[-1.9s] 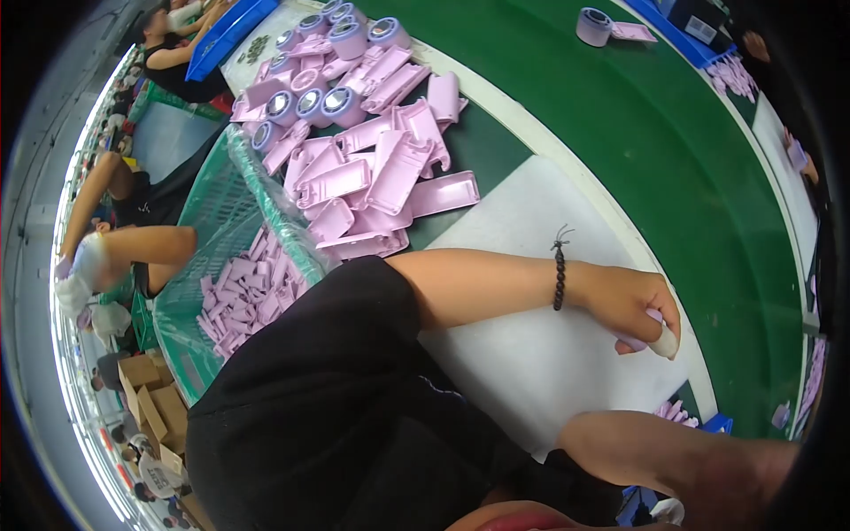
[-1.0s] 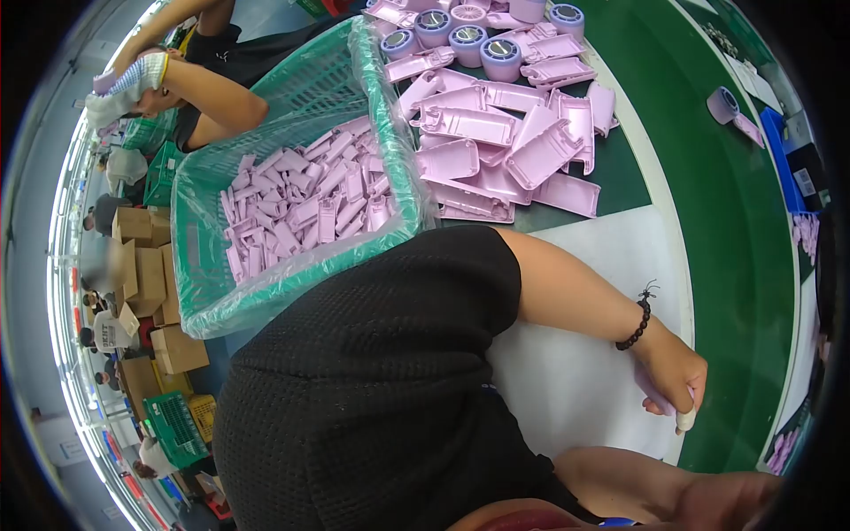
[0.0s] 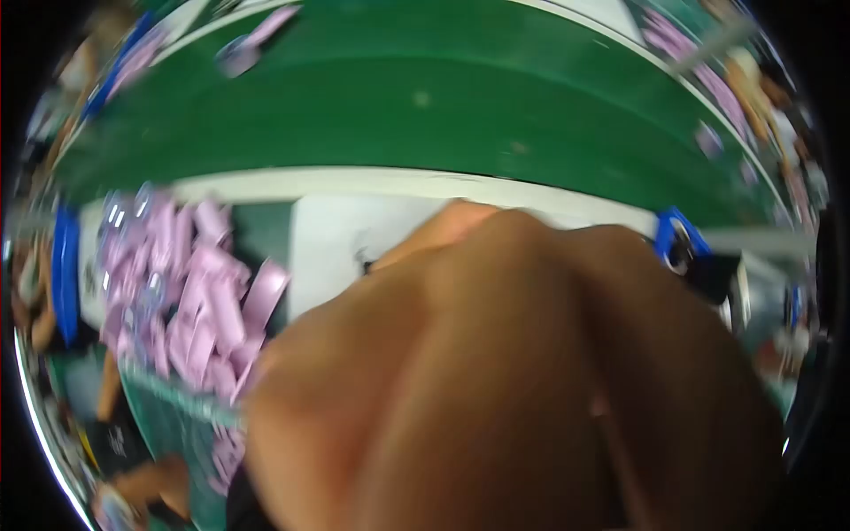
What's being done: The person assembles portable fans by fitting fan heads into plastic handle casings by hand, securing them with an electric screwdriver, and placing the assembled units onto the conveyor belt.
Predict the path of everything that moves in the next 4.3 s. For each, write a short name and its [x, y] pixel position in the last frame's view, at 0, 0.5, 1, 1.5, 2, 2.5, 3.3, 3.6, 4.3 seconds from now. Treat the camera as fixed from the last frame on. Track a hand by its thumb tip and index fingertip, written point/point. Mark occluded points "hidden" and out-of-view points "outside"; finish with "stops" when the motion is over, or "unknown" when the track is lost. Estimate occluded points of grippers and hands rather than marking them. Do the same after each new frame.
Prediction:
pink handle casing: hidden hidden hidden hidden [517, 240] [516, 229] [547, 269] [536, 204] [483, 394]
purple fan head: [708, 139] [708, 139] [708, 139] [708, 139] [708, 139] [688, 118] [666, 194] [574, 358] [566, 368]
left hand: [502, 266]/[525, 255] [510, 256]/[529, 243] [503, 251]/[515, 239] [488, 276]/[515, 223] [517, 264]/[539, 212] [515, 244]/[537, 209] [537, 258]/[546, 235] [512, 223]/[527, 199] [487, 401]/[498, 389]
right hand: [749, 286]/[739, 299] [778, 367]/[773, 357] [742, 305]/[724, 299] [726, 253]/[691, 270] outside [670, 109]/[689, 108] [605, 166]/[649, 130] [548, 365]/[598, 317] [525, 390]/[578, 338]

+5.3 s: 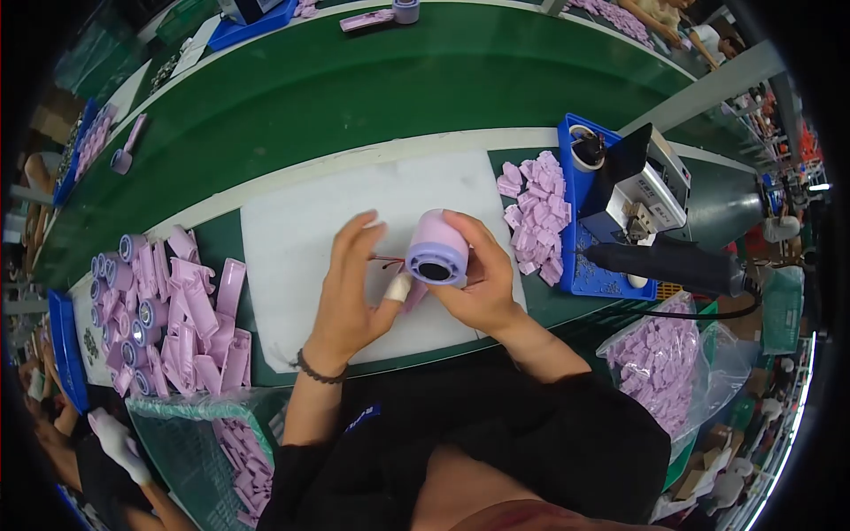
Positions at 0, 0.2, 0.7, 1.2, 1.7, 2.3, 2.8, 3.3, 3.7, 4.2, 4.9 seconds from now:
pink handle casing: [416, 292] [417, 292] [419, 288] [439, 267] [431, 264] [426, 273] [422, 291] [435, 282] [465, 269] [469, 262] [469, 270]
purple fan head: [437, 250] [435, 254] [454, 264] [470, 202] [467, 204] [471, 206] [439, 220] [437, 206] [449, 197] [469, 188] [475, 194]
small pink cover piece: hidden hidden hidden hidden [522, 180] [448, 239] [429, 264] [437, 248] [460, 237] [471, 230] [474, 238]
black electric screwdriver: [671, 265] [671, 265] [671, 265] [671, 265] [671, 265] [671, 265] [671, 265] [671, 265] [672, 298] [732, 262] [702, 219]
left hand: [391, 256]/[388, 234] [395, 290]/[399, 269] [404, 289]/[402, 267] [436, 252]/[452, 230] [426, 254]/[442, 225] [421, 262]/[432, 213] [420, 244]/[418, 202] [432, 232]/[435, 200] [456, 226]/[455, 195] [469, 217]/[463, 172] [472, 223]/[473, 178]
right hand: [425, 279]/[441, 218] [438, 276]/[439, 234] [448, 283]/[468, 241] [493, 223]/[506, 185] [524, 183]/[529, 180] [458, 248]/[451, 239] [446, 257]/[432, 232] [677, 294]/[707, 273] [671, 319]/[668, 249] [738, 260]/[731, 221] [696, 217]/[681, 186]

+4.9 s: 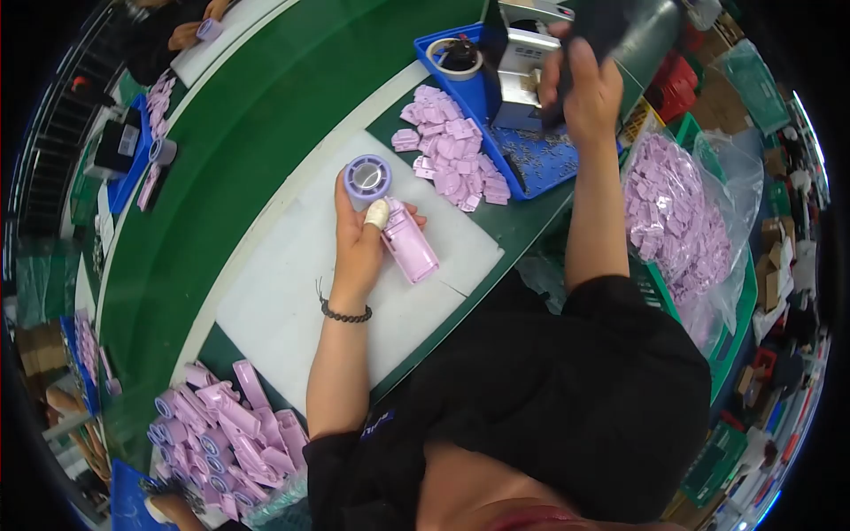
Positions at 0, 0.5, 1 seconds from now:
black electric screwdriver: [591, 40] [488, 143] [436, 150]
right hand: [580, 43]/[549, 24] [534, 191]/[430, 113] [463, 210]/[374, 150]

